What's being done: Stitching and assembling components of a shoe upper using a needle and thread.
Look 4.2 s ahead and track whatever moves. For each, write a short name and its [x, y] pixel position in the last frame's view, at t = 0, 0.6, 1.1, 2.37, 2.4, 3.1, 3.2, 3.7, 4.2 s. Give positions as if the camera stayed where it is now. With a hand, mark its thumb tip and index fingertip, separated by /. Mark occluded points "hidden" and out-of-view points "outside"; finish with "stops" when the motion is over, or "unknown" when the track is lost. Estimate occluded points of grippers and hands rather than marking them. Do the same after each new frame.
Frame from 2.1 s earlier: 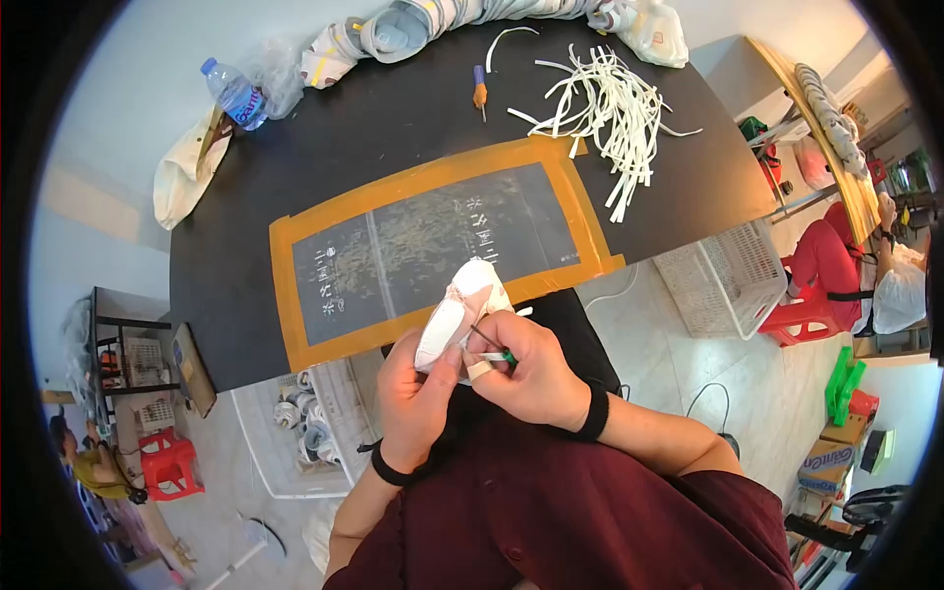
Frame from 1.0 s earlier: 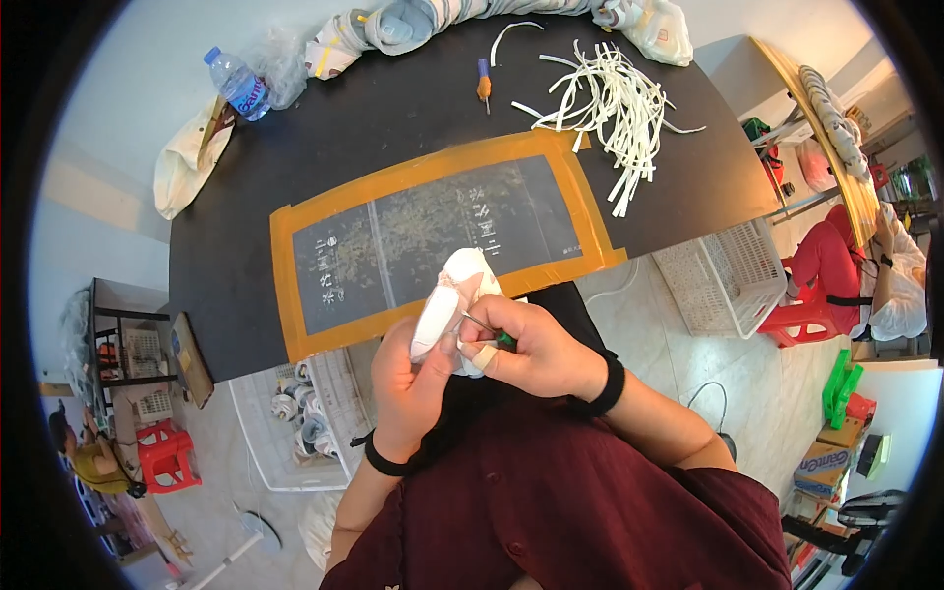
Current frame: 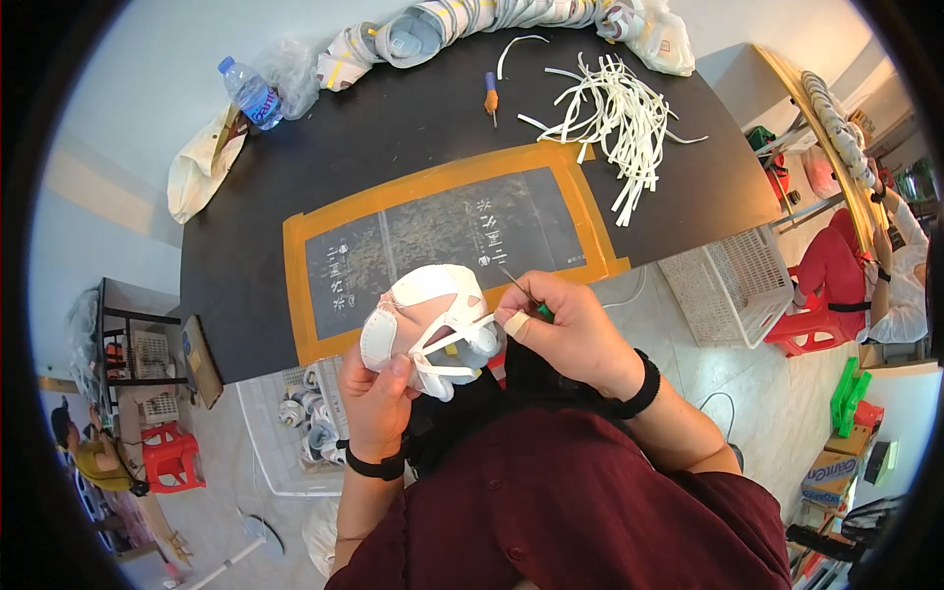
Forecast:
white and pink shoe upper: [428, 322] [433, 317] [419, 348] [406, 312] [404, 309] [393, 273] [390, 267] [402, 276] [416, 290]
green-handled hook needle: [537, 305] [517, 380] hidden hidden hidden hidden hidden hidden [463, 263]
white shoelace: [454, 338] [458, 337] [441, 367] [418, 283] [416, 280] [422, 265] [419, 263] [411, 275] [423, 293]
left hand: [397, 357]/[395, 330] [402, 360]/[396, 331] [387, 351]/[395, 334] [287, 352]/[345, 289] [292, 349]/[347, 284] [346, 326]/[374, 262] [368, 314]/[378, 252] [383, 303]/[383, 267] [399, 311]/[401, 278]
right hand: [504, 318]/[504, 317] [477, 393]/[469, 369] [549, 304]/[548, 294] [453, 264]/[444, 264] [450, 265]/[441, 262] [455, 246]/[453, 254] [453, 248]/[453, 255] [482, 284]/[488, 284] [452, 274]/[435, 266]

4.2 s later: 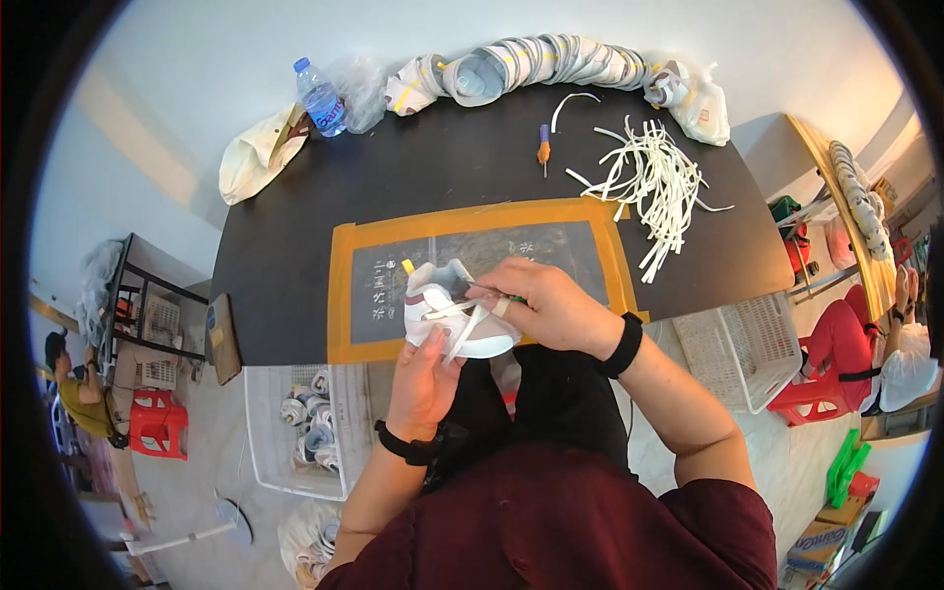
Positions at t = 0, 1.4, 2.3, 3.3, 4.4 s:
green-handled hook needle: [501, 295] [548, 307] [512, 321] [506, 327] [495, 340]
white shoelace: [460, 317] [475, 311] [463, 318] [460, 326] [485, 315]
left hand: [435, 329]/[441, 300] [457, 323]/[450, 291] [452, 329]/[450, 303] [465, 342]/[454, 308] [464, 334]/[456, 307]
right hand: [490, 303]/[476, 294] [511, 317]/[509, 309] [490, 328]/[489, 318] [483, 334]/[484, 320] [506, 351]/[497, 334]

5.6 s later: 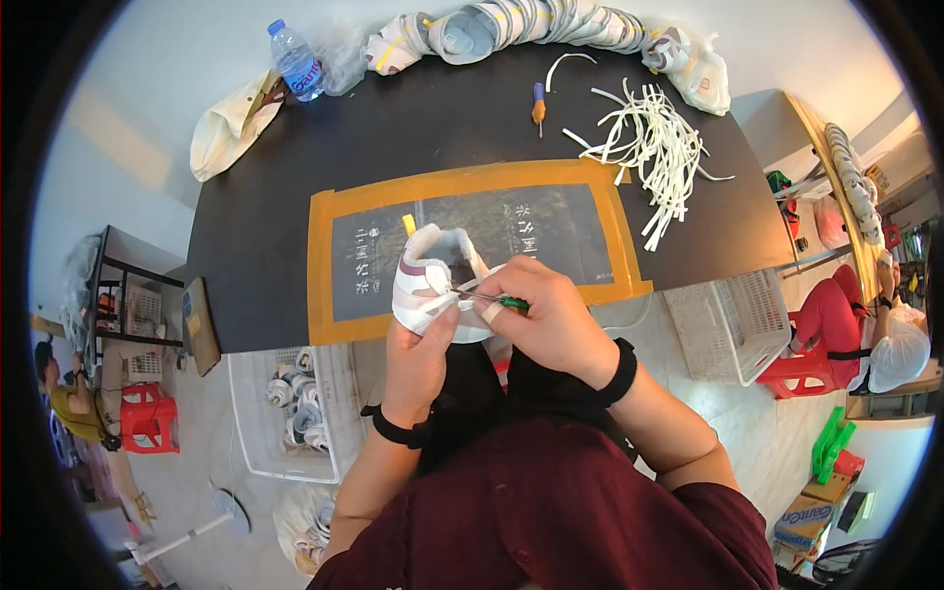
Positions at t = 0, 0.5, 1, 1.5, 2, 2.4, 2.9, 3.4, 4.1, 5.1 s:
white and pink shoe upper: [438, 285] [436, 281] [435, 283] [440, 286] [440, 284] [442, 282] [433, 260] [438, 251] [437, 245] [438, 239]
green-handled hook needle: [501, 299] [493, 303] [493, 307] [493, 320] hidden hidden hidden hidden hidden hidden
white shoelace: [443, 301] [444, 301] [444, 306] [470, 290] [472, 289] [471, 289] [450, 274] [460, 259] hidden hidden
left hand: [450, 311]/[442, 280] [453, 318]/[442, 280] [458, 316]/[445, 283] [452, 313]/[442, 283] [453, 313]/[445, 283] [448, 322]/[445, 289] [439, 289]/[436, 265] [441, 290]/[439, 261] [438, 279]/[435, 271] [438, 272]/[431, 264]
right hand: [489, 306]/[481, 293] [482, 312]/[478, 305] [482, 315]/[481, 302] [501, 330]/[492, 314] [506, 331]/[499, 320] [501, 324]/[492, 317] [482, 306]/[481, 300] [472, 305]/[465, 295] [463, 281]/[461, 278] [461, 269]/[458, 264]

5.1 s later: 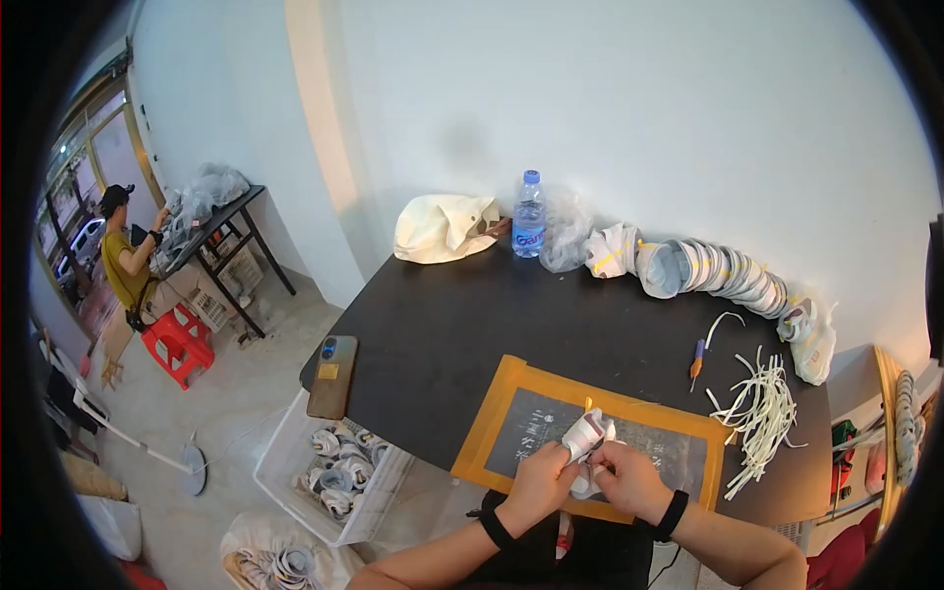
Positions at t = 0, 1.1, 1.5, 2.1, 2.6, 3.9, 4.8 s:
white and pink shoe upper: [588, 441] [572, 440] [572, 436] [572, 438] [571, 438] [568, 428] [566, 426]
left hand: [577, 465]/[573, 456] [564, 458]/[554, 461] [562, 451]/[566, 436] [561, 448]/[565, 431] [561, 447]/[566, 432] [558, 445]/[562, 432] [554, 441]/[562, 433]
right hand: [595, 470]/[594, 465] [584, 463]/[583, 460] [592, 466]/[588, 457] [593, 468]/[586, 459] [589, 467]/[585, 460] [575, 455]/[575, 450] [570, 455]/[565, 448]

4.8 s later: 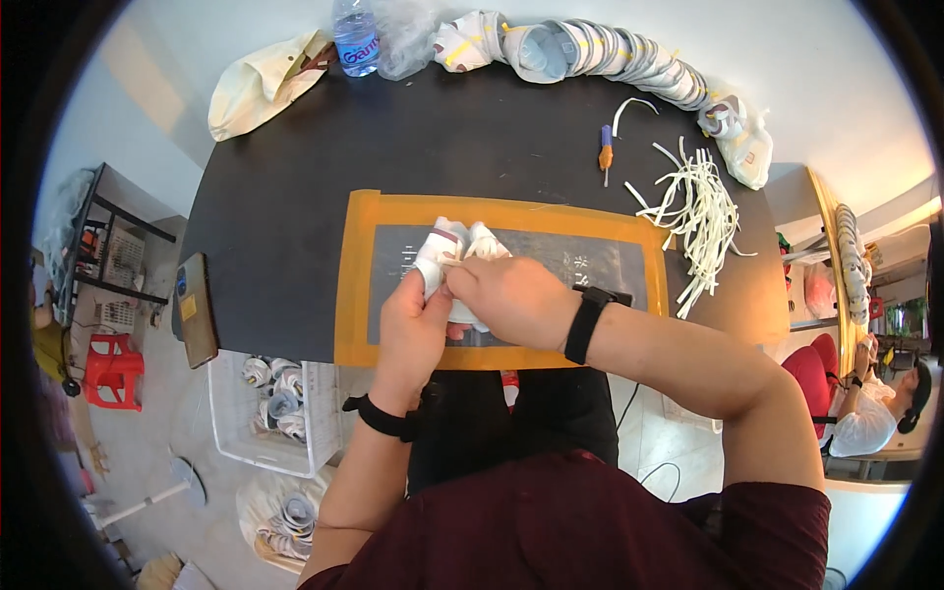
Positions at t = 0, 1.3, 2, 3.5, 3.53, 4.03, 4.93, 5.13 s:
right hand: [473, 294]/[464, 286] [465, 293]/[463, 286] [467, 282]/[466, 275] [473, 294]/[472, 287] [473, 293]/[471, 286] [480, 310]/[477, 297] stops

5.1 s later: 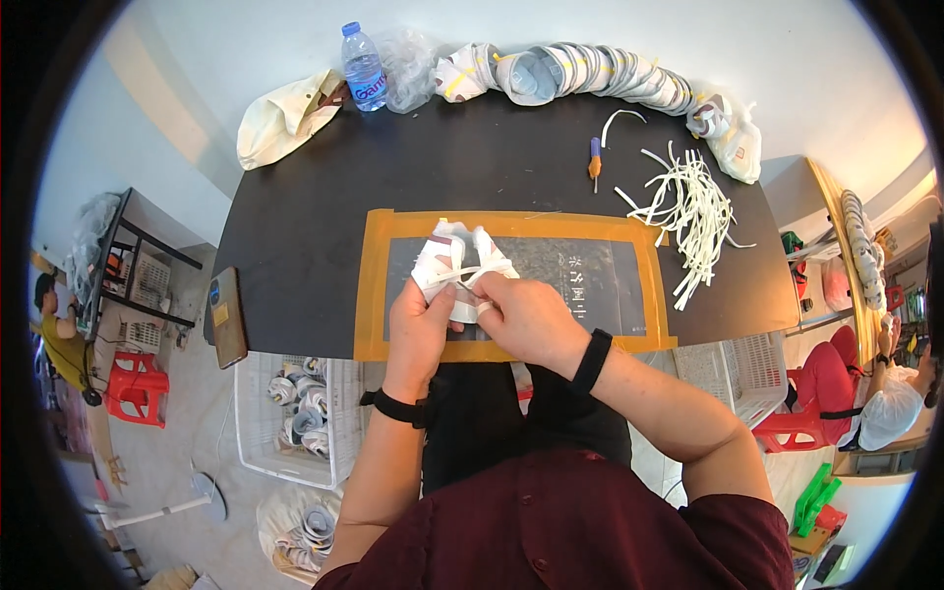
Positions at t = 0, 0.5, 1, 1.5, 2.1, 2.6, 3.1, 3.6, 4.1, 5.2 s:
white and pink shoe upper: [457, 264] [457, 263] [458, 258] [475, 304] [480, 320] stops
white shoelace: [463, 273] [464, 273] [467, 288] [471, 304] [484, 320] [486, 325] [481, 322] [493, 329] [501, 342] [508, 343]
left hand: [450, 286]/[450, 266] [451, 286]/[451, 265] [456, 285]/[460, 271] [453, 315]/[450, 281] [457, 333]/[461, 302] [464, 335]/[474, 303] [460, 337]/[470, 304] [470, 335]/[468, 311] [477, 349]/[477, 318] [477, 348]/[476, 321]
right hand: [485, 307]/[484, 299] [482, 305]/[482, 299] [468, 293]/[476, 290] [545, 251]/[543, 241] [521, 374]/[513, 351] [513, 370]/[514, 358] [504, 367]/[507, 354] [513, 364]/[509, 350] [517, 365]/[502, 359] [518, 373]/[493, 358]

